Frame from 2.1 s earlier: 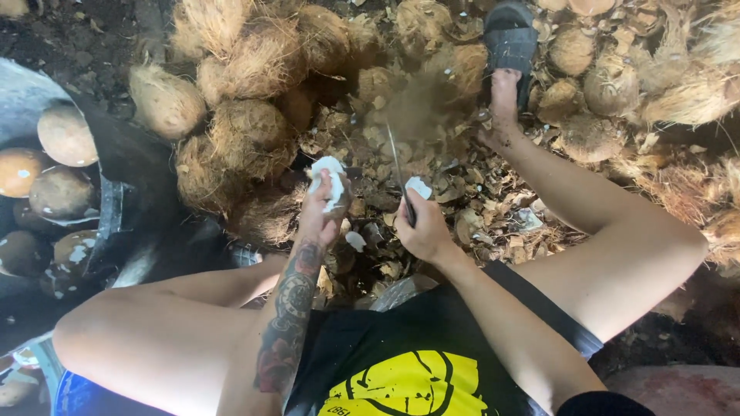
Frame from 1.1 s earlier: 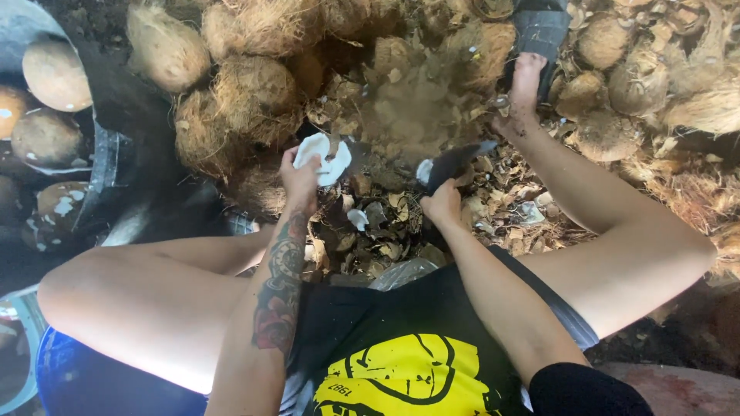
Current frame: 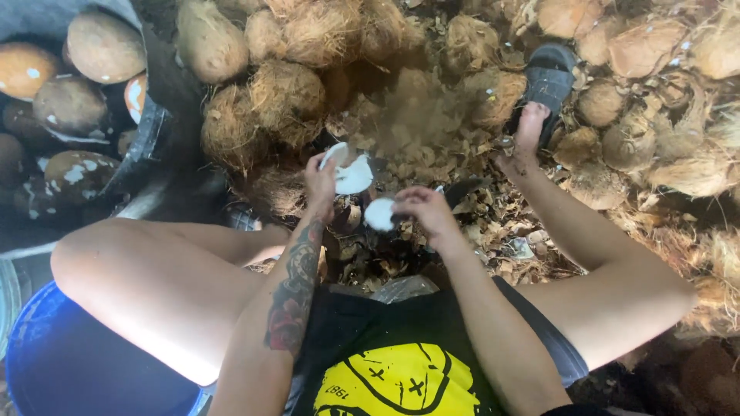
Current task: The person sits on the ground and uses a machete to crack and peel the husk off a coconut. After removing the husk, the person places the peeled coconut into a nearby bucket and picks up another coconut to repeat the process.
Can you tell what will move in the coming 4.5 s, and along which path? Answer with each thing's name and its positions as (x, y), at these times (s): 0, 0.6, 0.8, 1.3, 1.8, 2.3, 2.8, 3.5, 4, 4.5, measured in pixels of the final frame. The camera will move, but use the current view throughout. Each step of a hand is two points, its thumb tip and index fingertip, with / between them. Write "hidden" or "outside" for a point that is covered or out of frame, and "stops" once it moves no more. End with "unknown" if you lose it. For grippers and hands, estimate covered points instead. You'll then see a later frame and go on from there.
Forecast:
bunch of white coconut meat pieces: (348, 170) (374, 184) (377, 179) (384, 183) (406, 188) (572, 114) (590, 82) (531, 50) (409, 108) (328, 107)
small white coconut meat piece: (379, 214) (406, 162) hidden hidden hidden hidden hidden hidden hidden hidden
small white coconut meat shard: hidden hidden hidden hidden hidden (342, 181) (339, 182) (353, 152) (369, 116) hidden
left hand: (334, 158)/(330, 153) (352, 160)/(372, 170) (348, 150)/(373, 165) (382, 176)/(381, 165) (375, 162)/(379, 170) (337, 158)/(343, 156) (321, 188)/(338, 179) (345, 154)/(356, 147) (355, 111)/(372, 104) (315, 92)/(301, 88)
right hand: (389, 210)/(396, 195) (403, 179)/(405, 170) (397, 190)/(393, 191) (412, 186)/(419, 175) (410, 185)/(419, 173) (568, 105)/(573, 86) (595, 62)/(594, 46) (531, 33)/(532, 6) (413, 103)/(419, 75) (317, 87)/(314, 96)

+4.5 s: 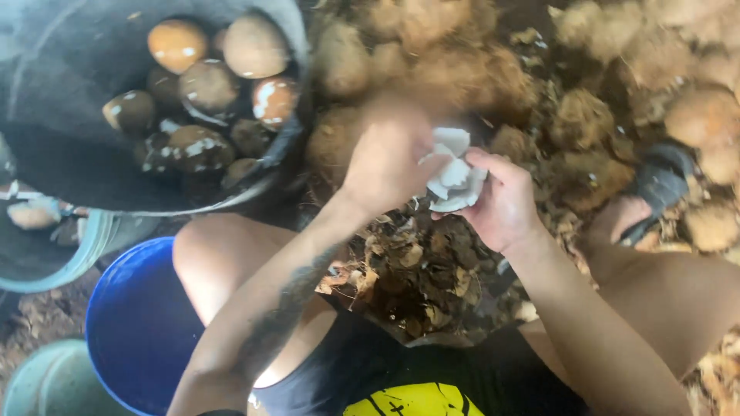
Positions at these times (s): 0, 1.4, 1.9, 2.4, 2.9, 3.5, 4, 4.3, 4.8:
bunch of white coconut meat pieces: (453, 171) (229, 140) stops
hairy brown coconut: hidden hidden hidden (514, 147) (509, 135) (518, 141) (561, 154) (538, 205) (470, 256)
left hand: (446, 155)/(432, 146) (12, 41)/(50, 52) outside/(155, 29) (427, 16)/(451, 20) (434, 55)/(438, 48) (413, 70)/(414, 59) (453, 108)/(459, 99) (493, 225)/(498, 153) (487, 259)/(483, 225)
right hand: (455, 156)/(446, 160) (226, 125)/(232, 128) (472, 91)/(461, 86) (515, 176)/(525, 176) (500, 146)/(502, 150) (497, 161)/(519, 126) (573, 139)/(601, 137) (602, 201)/(532, 189) (511, 238)/(499, 234)

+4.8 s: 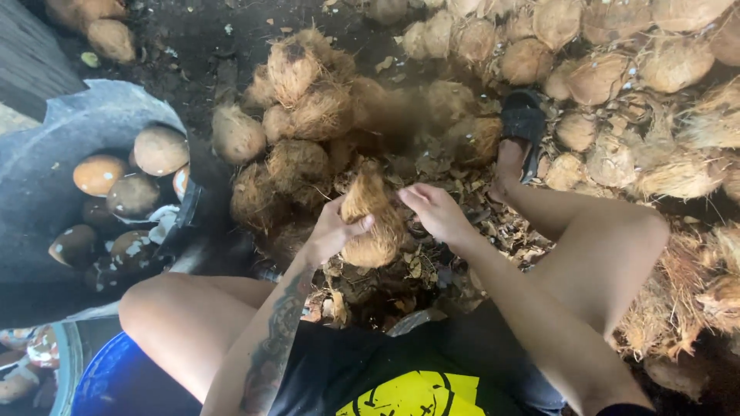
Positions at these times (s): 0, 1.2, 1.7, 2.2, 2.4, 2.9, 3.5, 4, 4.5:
hairy brown coconut: (371, 222) (362, 207) (361, 200) (357, 223) (353, 204) (341, 173) (352, 191) (361, 193) (357, 178)
left hand: (383, 218)/(375, 197) (359, 180)/(360, 174) (377, 196)/(355, 190) (325, 188)/(342, 178) (322, 159)/(320, 156) (338, 168)/(320, 146) (322, 175)/(342, 161) (360, 184)/(343, 162) (348, 175)/(333, 157)
right hand: (402, 197)/(400, 201) (360, 163)/(362, 173) (386, 155)/(373, 164) (383, 153)/(394, 152) (379, 171)/(376, 177) (374, 180)/(365, 187) (386, 171)/(383, 168) (390, 171)/(393, 180) (379, 166)/(382, 156)

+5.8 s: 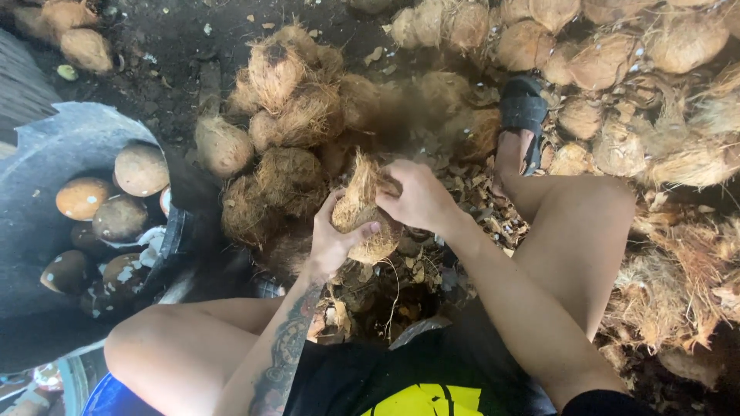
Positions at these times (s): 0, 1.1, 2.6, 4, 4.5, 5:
hairy brown coconut: (365, 220) (378, 228) (381, 235) (382, 222) (373, 215) (364, 206)
tuft of coconut husk fiber: hidden hidden (411, 182) hidden outside hidden
left hand: (375, 222)/(353, 188) (399, 240)/(387, 211) (391, 251)/(379, 192) (320, 348)/(355, 307) unknown
right hand: (377, 191)/(388, 189) (375, 179)/(371, 181) (417, 155)/(403, 168) outside outside (420, 238)/(415, 209)

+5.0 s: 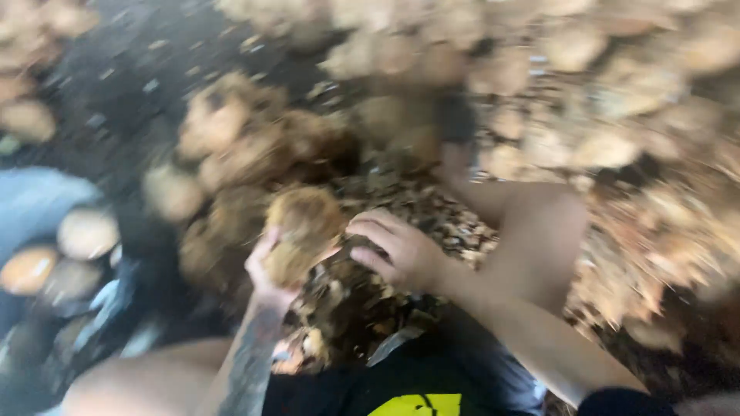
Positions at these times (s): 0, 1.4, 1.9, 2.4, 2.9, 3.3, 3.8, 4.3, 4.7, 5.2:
hairy brown coconut: (301, 231) (318, 268) (321, 274) (340, 255) (301, 243) (320, 237) (317, 236) (338, 262) (324, 263) (338, 256)
coconut husk cap with pale center: hidden hidden hidden (356, 215) (324, 209) (337, 186) (350, 176) (398, 171) (338, 189) (348, 208)
left hand: (273, 217)/(305, 221) (304, 225)/(330, 231) (313, 252)/(325, 224) (343, 262)/(334, 214) (327, 247)/(293, 212) (329, 241)/(297, 217) (340, 250)/(298, 215) (348, 285)/(331, 228) (339, 280)/(319, 230) (358, 281)/(339, 240)
right hand: (359, 252)/(351, 227) (348, 181)/(333, 247) (351, 161)/(338, 230) (406, 142)/(383, 188) (303, 221)/(333, 183) (324, 201)/(353, 167) (333, 182)/(362, 163) (394, 174)/(413, 166) (342, 218)/(322, 216) (342, 230)/(350, 235)

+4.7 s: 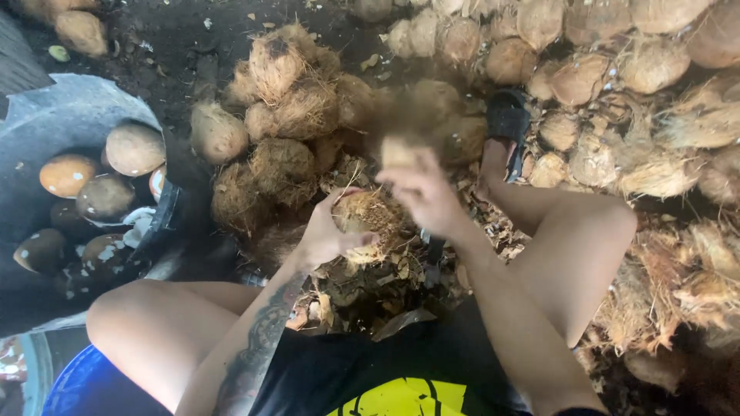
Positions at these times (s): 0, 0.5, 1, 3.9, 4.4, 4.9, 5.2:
machete: (436, 247) (436, 247) (436, 247) (436, 247) (438, 236) (442, 232) (445, 234)
hairy brown coconut: (368, 225) (375, 225) (370, 227) (357, 187) (365, 224) (355, 217) (341, 206)
coconut husk cap with pale center: (399, 155) (394, 180) (452, 157) hidden hidden hidden hidden
left hand: (380, 244)/(368, 193) (393, 251)/(380, 209) (379, 259)/(363, 183) (320, 172)/(353, 160) (333, 193)/(366, 188) (320, 188)/(358, 188) (310, 173)/(348, 182)
right hand: (396, 185)/(379, 178) (383, 200)/(390, 207) (434, 168)/(433, 172) (439, 233)/(446, 234) (422, 271)/(446, 258) (422, 258)/(454, 238) (443, 220)/(458, 221)

